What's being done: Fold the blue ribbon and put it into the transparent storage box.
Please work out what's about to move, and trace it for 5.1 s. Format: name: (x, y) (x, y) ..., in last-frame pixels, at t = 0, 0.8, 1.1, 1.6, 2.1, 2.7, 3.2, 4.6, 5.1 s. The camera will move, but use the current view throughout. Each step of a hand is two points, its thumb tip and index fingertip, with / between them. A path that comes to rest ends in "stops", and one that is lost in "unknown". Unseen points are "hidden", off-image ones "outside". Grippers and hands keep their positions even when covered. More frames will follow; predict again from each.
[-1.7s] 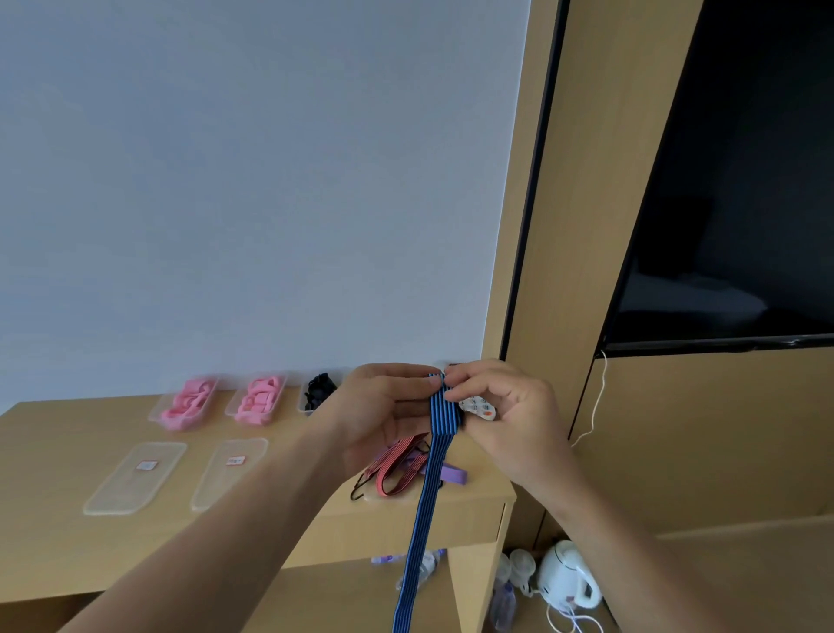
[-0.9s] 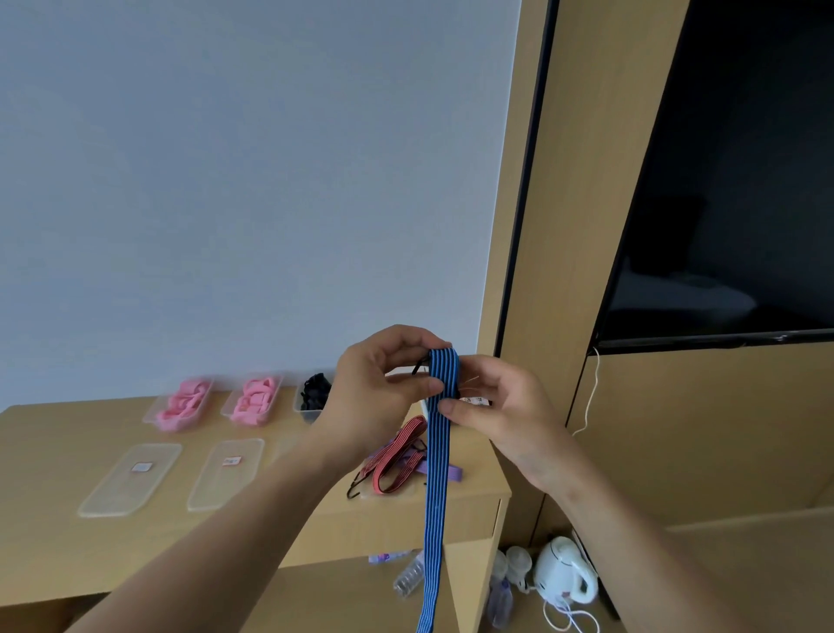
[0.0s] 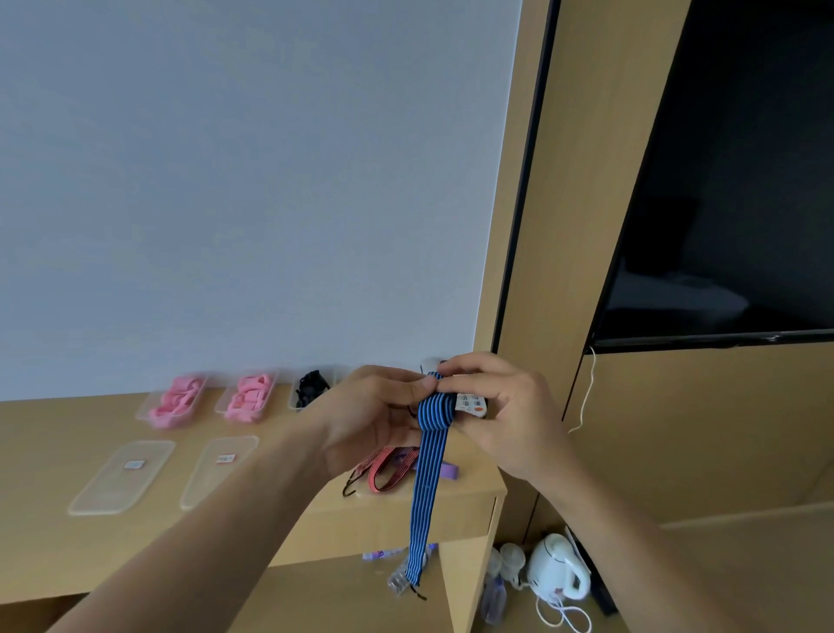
blue striped ribbon: (433, 437) (430, 419) (426, 406) (430, 406) (419, 414) (432, 412) (431, 434) (439, 401) (429, 422)
left hand: (438, 384)/(454, 394) (425, 372)/(436, 343) (420, 368)/(421, 338) (430, 374)/(426, 355) (419, 375)/(416, 354) (415, 346)/(436, 406) (428, 374)/(441, 396) (434, 371)/(428, 371) (429, 367)/(438, 355)
right hand: (455, 408)/(437, 381) (439, 400)/(429, 354) (436, 391)/(422, 357) (416, 403)/(419, 376) (423, 388)/(425, 360) (436, 380)/(440, 355) (435, 415)/(429, 371) (427, 402)/(442, 417) (428, 414)/(427, 391)

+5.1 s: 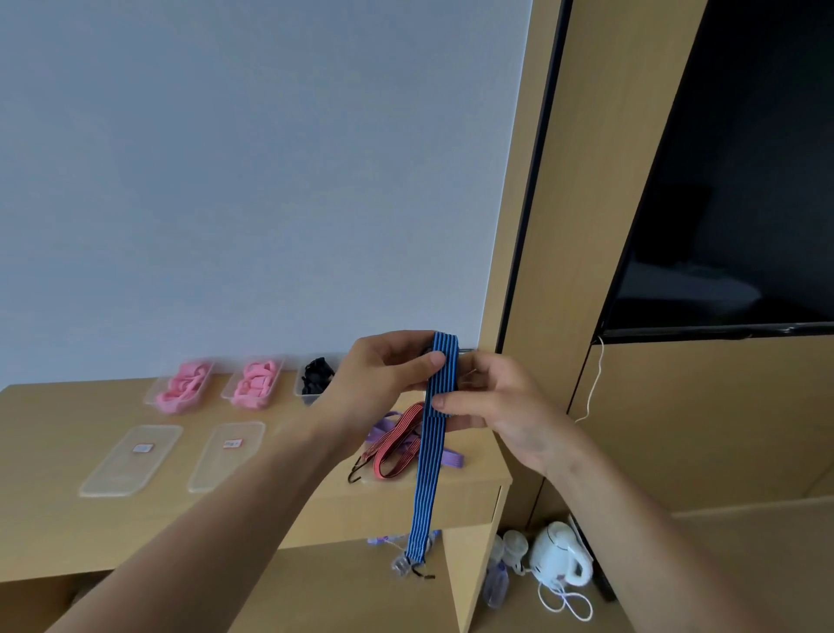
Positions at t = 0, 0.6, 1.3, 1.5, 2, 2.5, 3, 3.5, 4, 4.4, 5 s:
blue striped ribbon: (437, 411) (442, 411) (430, 419) (436, 409) (442, 386) (446, 401) (434, 424) (432, 422) (437, 406) (438, 413) (440, 393)
left hand: (436, 355)/(446, 343) (423, 328)/(451, 381) (419, 380)/(439, 375) (426, 372)/(437, 355) (438, 361)/(453, 332) (434, 352)/(452, 401) (428, 381)/(449, 391) (428, 385)/(436, 375) (434, 377)/(427, 357) (436, 382)/(430, 366) (420, 356)/(435, 376)
right hand: (435, 403)/(434, 379) (437, 397)/(442, 349) (456, 404)/(422, 374) (448, 391)/(453, 346) (438, 392)/(434, 367) (445, 400)/(454, 356) (451, 417)/(432, 377) (452, 404)/(442, 369) (408, 417)/(418, 421) (420, 418)/(440, 427) (435, 402)/(436, 376)

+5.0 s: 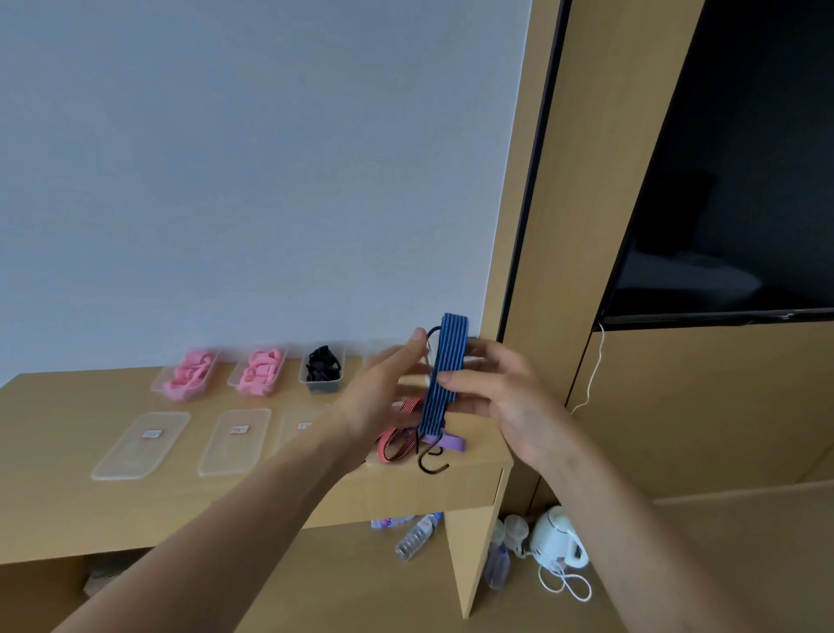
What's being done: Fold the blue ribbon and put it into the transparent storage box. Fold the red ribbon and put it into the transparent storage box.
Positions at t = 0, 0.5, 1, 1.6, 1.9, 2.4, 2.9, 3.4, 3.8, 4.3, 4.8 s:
blue striped ribbon: (444, 372) (430, 405) (376, 418) (368, 391) (386, 364) (381, 362) (378, 357) (373, 361) (375, 360) stops
red striped ribbon: (399, 441) (399, 441) (399, 441) (399, 441) (399, 441) (399, 441) (399, 441) (399, 441) (399, 441) (399, 441) (399, 390)
left hand: (425, 336)/(439, 357) (424, 374)/(433, 399) (369, 392)/(375, 394) (352, 368)/(352, 380) (380, 346)/(373, 353) (381, 340)/(378, 350) (369, 350)/(363, 353) (356, 359)/(358, 353) (356, 361)/(356, 353) (361, 362)/(361, 353) (392, 415)/(388, 407)
right hand: (440, 380)/(441, 356) (426, 431)/(426, 379) (390, 411)/(375, 392) (352, 396)/(358, 372) (378, 365)/(377, 347) (397, 359)/(389, 344) (385, 353)/(387, 345) (389, 363)/(387, 354) (396, 364)/(392, 359) (394, 359)/(391, 351) (427, 413)/(427, 407)

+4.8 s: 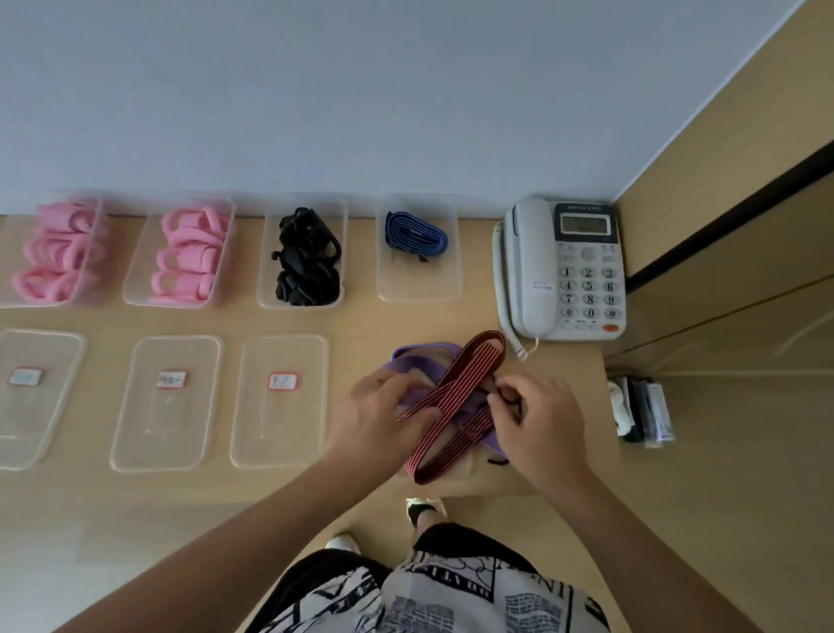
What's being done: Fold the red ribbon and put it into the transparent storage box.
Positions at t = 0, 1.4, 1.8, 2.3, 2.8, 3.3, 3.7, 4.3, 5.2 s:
red striped ribbon: (456, 402) (418, 366) hidden hidden hidden hidden hidden hidden hidden

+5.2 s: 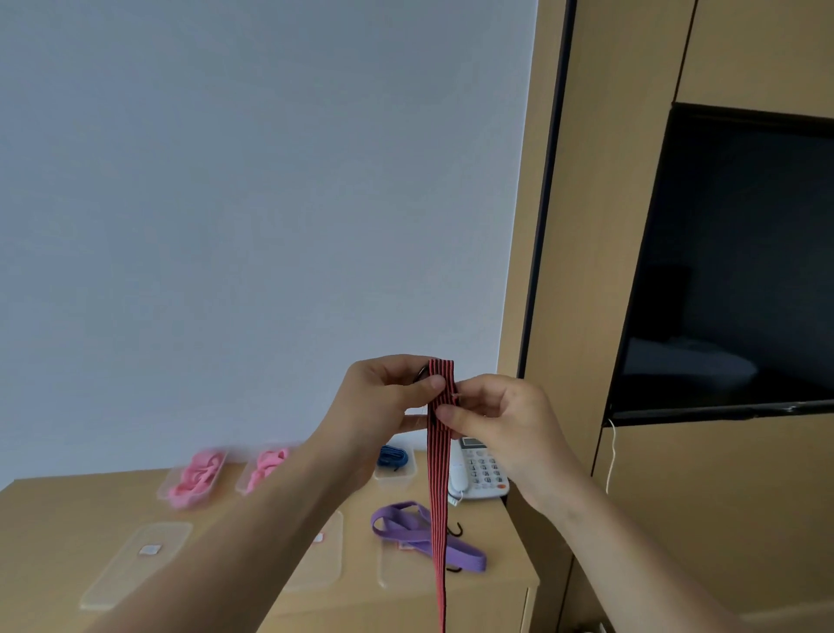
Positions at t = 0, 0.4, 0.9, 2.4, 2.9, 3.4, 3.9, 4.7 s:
red striped ribbon: (439, 437) (443, 447) (453, 465) (451, 462) (461, 469) (455, 470) (442, 448) (458, 471)
left hand: (436, 380)/(448, 374) (442, 391)/(449, 389) (442, 371)/(459, 435) (448, 415)/(452, 402) (450, 390)/(469, 435) (453, 410)/(467, 418) (442, 406)/(452, 389) (440, 388)/(472, 435)
right hand: (439, 411)/(438, 398) (442, 425)/(445, 410) (449, 428)/(455, 409) (453, 427)/(452, 404) (461, 423)/(468, 407) (477, 437)/(466, 434) (455, 433)/(449, 413) (470, 430)/(467, 405)

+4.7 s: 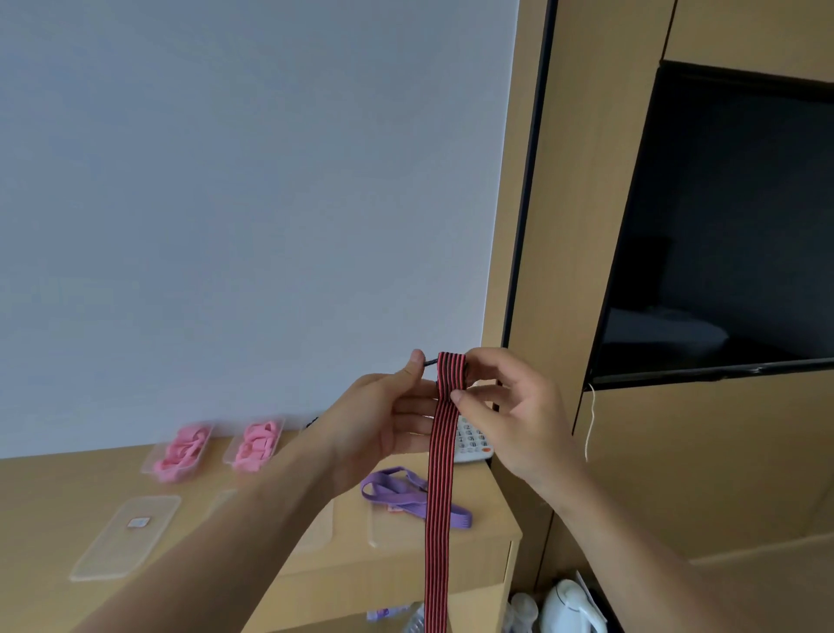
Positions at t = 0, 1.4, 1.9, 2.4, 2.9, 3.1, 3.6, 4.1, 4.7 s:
red striped ribbon: (444, 431) (437, 422) (435, 436) (434, 445) (439, 427) (441, 427) (445, 436) (443, 449) (448, 435)
left hand: (425, 350)/(457, 396) (434, 362)/(446, 384) (433, 385)/(448, 400) (430, 398)/(447, 392) (435, 382)/(445, 354) (439, 377)/(443, 352) (431, 369)/(457, 408) (437, 400)/(452, 404) (445, 394)/(450, 366)
right hand: (456, 391)/(453, 366) (442, 400)/(446, 372) (449, 419)/(443, 395) (463, 416)/(437, 410) (442, 413)/(440, 387) (440, 415)/(440, 378) (450, 413)/(453, 380) (464, 438)/(442, 416) (450, 431)/(447, 398)

